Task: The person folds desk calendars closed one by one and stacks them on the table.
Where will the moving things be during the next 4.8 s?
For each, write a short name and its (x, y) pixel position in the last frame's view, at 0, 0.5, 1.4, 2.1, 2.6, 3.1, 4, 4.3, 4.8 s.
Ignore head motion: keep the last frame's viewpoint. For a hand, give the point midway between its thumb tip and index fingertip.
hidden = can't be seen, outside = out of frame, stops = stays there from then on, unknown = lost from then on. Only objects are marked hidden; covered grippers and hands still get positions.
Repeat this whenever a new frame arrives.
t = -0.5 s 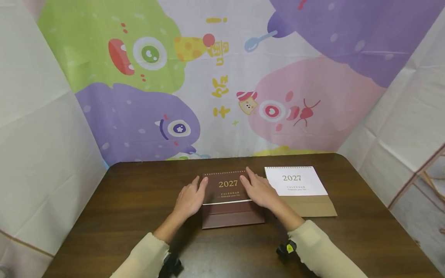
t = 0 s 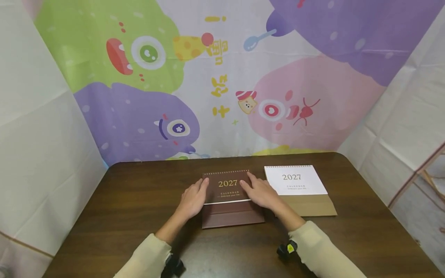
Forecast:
dark brown 2027 desk calendar: (230, 198) (230, 197) (229, 194) (229, 194) (229, 194) (231, 191) (247, 189) (254, 188) (266, 185)
left hand: (204, 175) (205, 177) (205, 178) (207, 183) (208, 185) (209, 187) (225, 185) (230, 185) (241, 178)
right hand: (241, 174) (240, 175) (238, 172) (238, 181) (240, 183) (240, 180) (255, 177) (261, 175) (273, 173)

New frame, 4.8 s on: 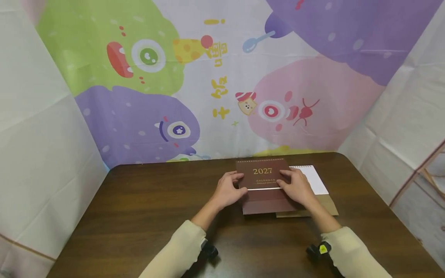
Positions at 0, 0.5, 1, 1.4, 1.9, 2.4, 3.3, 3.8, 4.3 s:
dark brown 2027 desk calendar: (266, 186) (275, 184) (286, 184) (293, 183) (296, 186) (297, 189) stops
left hand: (242, 179) (251, 176) (261, 177) (266, 174) (267, 176) (269, 178) (271, 180) (270, 180) (269, 177)
right hand: (273, 173) (282, 170) (290, 168) (298, 168) (301, 170) (299, 172) stops

